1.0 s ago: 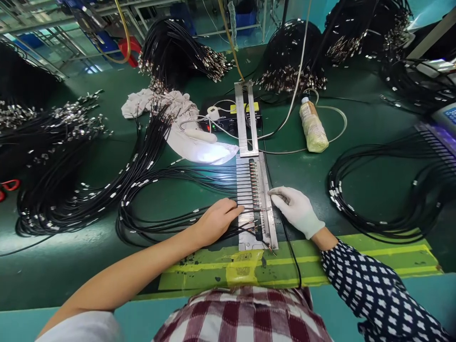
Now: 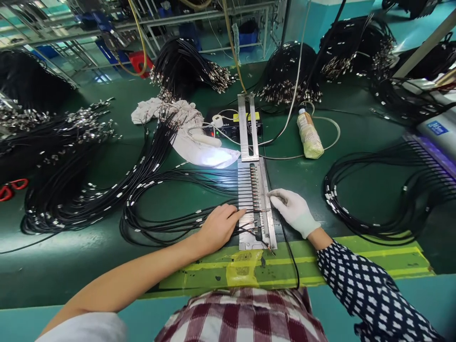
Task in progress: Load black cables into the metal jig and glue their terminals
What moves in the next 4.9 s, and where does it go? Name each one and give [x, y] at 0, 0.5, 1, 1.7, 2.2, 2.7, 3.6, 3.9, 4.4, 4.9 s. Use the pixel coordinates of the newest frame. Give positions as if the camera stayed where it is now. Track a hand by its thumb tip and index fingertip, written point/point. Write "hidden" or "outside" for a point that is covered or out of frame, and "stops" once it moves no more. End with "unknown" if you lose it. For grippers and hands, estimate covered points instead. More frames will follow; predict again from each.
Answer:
left hand: [237, 218]/[245, 211] [250, 218]/[255, 218] [241, 215]/[250, 214] [234, 218]/[246, 216] [244, 215]/[255, 211] [245, 218]/[254, 215] [220, 229]/[223, 229] [240, 232]/[246, 225] [236, 220]/[243, 217] [239, 215]/[243, 217]

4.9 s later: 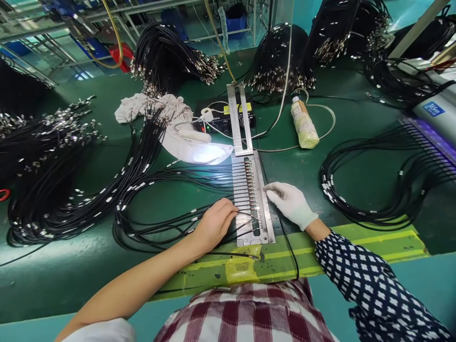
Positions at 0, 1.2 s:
left hand: [235, 212]/[239, 214] [229, 221]/[241, 216]

